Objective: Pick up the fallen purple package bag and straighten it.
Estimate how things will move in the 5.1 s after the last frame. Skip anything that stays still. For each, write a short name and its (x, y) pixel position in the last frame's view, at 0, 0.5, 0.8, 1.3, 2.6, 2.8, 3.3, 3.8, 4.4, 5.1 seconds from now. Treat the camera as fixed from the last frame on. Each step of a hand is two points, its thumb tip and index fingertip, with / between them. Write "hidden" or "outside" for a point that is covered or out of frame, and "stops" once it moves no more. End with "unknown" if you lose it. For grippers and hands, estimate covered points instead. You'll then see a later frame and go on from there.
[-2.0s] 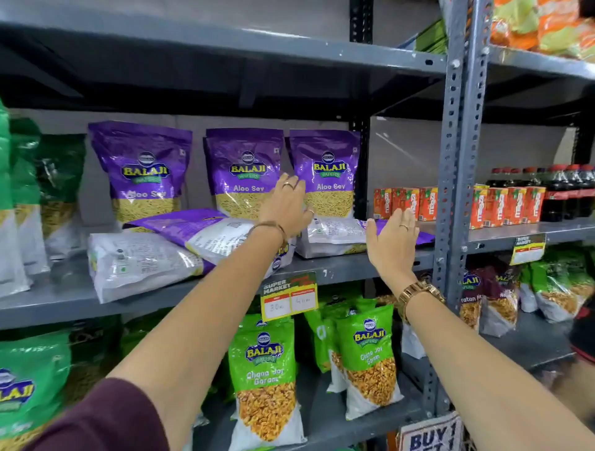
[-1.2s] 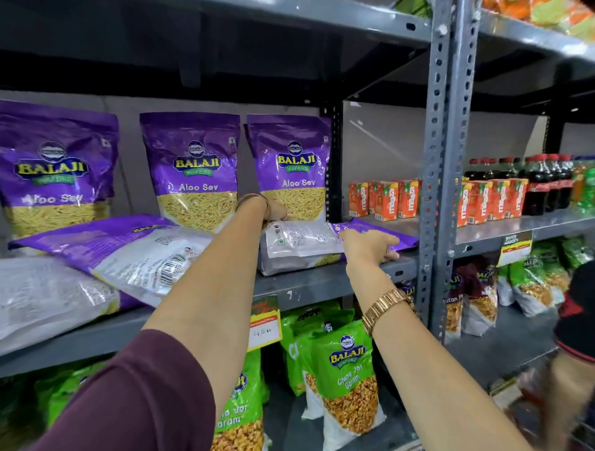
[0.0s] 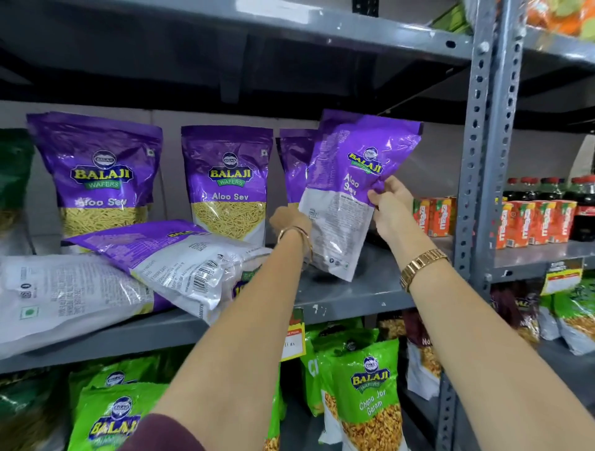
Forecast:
purple Balaji Aloo Sev bag: (351, 189) (328, 194) (327, 194) (338, 194) (337, 197) (338, 195) (330, 196) (331, 195) (347, 194) (360, 194)
left hand: (294, 214)/(287, 216) (298, 235)/(291, 233) (307, 220)/(301, 225) (316, 217)/(310, 220) (309, 201)/(328, 215) (338, 198)/(318, 194) (326, 214)/(312, 205) (324, 212)/(307, 205) (350, 234)/(314, 217) (360, 243)/(319, 220)
right hand: (368, 199)/(371, 185) (350, 195)/(347, 177) (342, 213)/(339, 210) (344, 219)/(354, 212) (362, 216)/(361, 216) (364, 210)/(361, 217) (359, 221)/(354, 230) (352, 241)/(356, 224) (368, 236)/(364, 228) (378, 241)/(375, 232)

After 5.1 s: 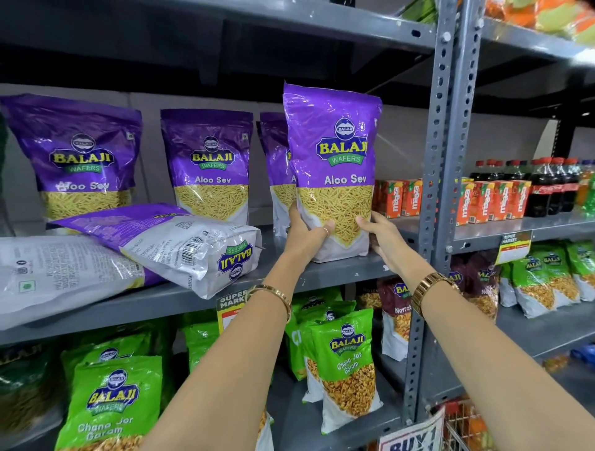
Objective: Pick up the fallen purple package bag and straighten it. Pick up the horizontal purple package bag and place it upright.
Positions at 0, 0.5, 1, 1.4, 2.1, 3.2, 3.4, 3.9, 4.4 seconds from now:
purple Balaji Aloo Sev bag: (165, 242) (165, 242) (165, 242) (165, 242) (177, 246) (204, 166) (212, 175) (219, 175) (192, 174)
left hand: (334, 219)/(298, 200) (333, 219)/(299, 201) (280, 180)/(256, 165) (145, 196)/(129, 195) (131, 221)/(116, 237) (167, 112)/(160, 108) (174, 118)/(171, 120) (199, 185)/(193, 196) (175, 212)/(173, 215)
right hand: (352, 217)/(349, 210) (353, 221)/(353, 211) (373, 190)/(376, 181) (246, 200)/(250, 193) (214, 224)/(231, 239) (246, 223)/(262, 211) (248, 232)/(267, 220) (250, 226)/(257, 215) (214, 226)/(230, 218)

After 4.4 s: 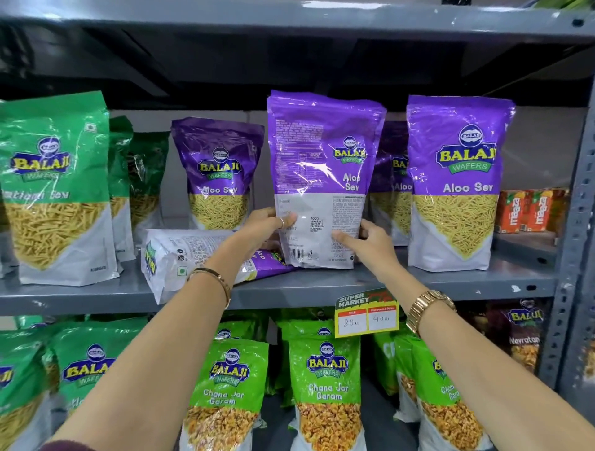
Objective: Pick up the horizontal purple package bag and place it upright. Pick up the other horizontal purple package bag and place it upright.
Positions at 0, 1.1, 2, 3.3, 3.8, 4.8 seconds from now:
left hand: (297, 215)/(292, 218) (308, 205)/(313, 218) (312, 218)/(310, 220) (310, 223)/(296, 218) (296, 208)/(279, 205) (186, 221)/(167, 230)
right hand: (332, 230)/(342, 223) (330, 216)/(342, 205) (355, 216)/(354, 209) (355, 223)/(360, 206) (352, 223)/(356, 211) (290, 236)/(294, 226)

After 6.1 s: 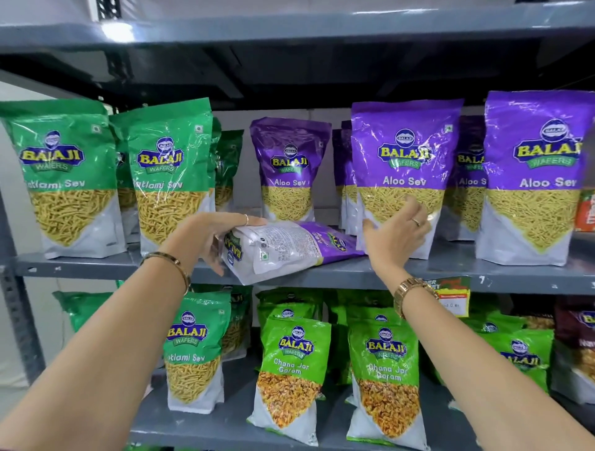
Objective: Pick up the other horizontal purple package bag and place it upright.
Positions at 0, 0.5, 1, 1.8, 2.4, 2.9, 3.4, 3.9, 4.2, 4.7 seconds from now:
purple Balaji Aloo Sev bag: (288, 248) (293, 248) (288, 247) (271, 239) (276, 236) (265, 238) (264, 217) (289, 195) (290, 182) (278, 181)
left hand: (264, 226)/(238, 242) (266, 230)/(249, 240) (258, 228)/(239, 234) (236, 213)/(199, 204) (236, 220)/(200, 213) (228, 226)/(200, 220) (222, 217)/(206, 210) (257, 213)/(248, 204) (267, 220)/(258, 211) (276, 230)/(258, 214)
right hand: (368, 219)/(408, 199) (356, 229)/(418, 190) (358, 232)/(414, 194) (359, 233)/(411, 197) (321, 233)/(332, 250) (323, 233)/(330, 231) (313, 206)/(313, 207) (334, 168)/(330, 164) (320, 158)/(316, 143) (299, 158)/(298, 154)

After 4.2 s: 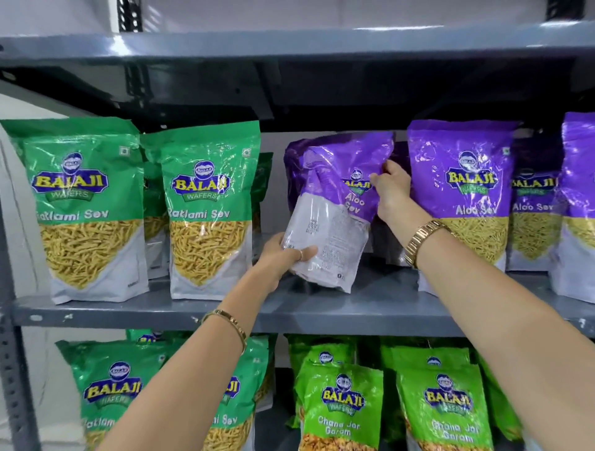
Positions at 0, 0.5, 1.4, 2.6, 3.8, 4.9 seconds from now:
purple Balaji Aloo Sev bag: (338, 209) (323, 208) (325, 208) stops
left hand: (315, 253)/(299, 242) (321, 264)/(295, 245) (299, 224)/(299, 240) (301, 224)/(327, 232) (316, 257)/(295, 251) (277, 234)/(283, 245)
right hand: (370, 183)/(368, 167) (346, 183)/(345, 179) (361, 224)/(356, 220) (323, 250)/(343, 219) (361, 254)/(352, 248) (379, 231)/(376, 238)

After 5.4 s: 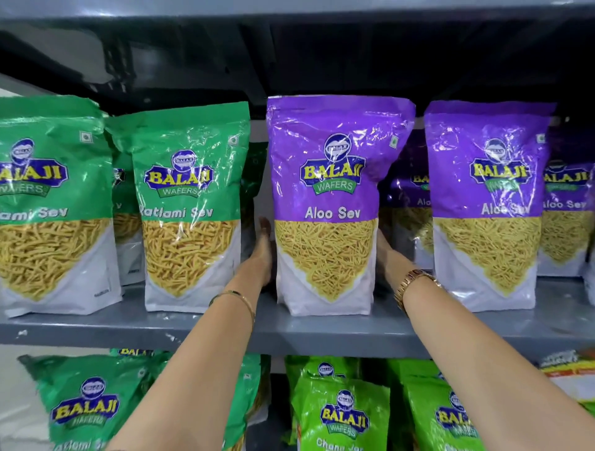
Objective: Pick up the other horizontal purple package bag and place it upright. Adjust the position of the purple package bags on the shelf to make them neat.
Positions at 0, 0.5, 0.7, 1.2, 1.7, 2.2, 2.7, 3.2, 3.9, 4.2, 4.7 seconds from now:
purple Balaji Aloo Sev bag: (590, 279) (590, 279) (590, 279) (590, 279) (590, 279) (590, 279) (590, 279) (590, 279) (590, 279) outside outside
purple Balaji Aloo Sev bag: (486, 205) (486, 205) (486, 205) (486, 205) (486, 205) (473, 204) (470, 202) (479, 202) stops

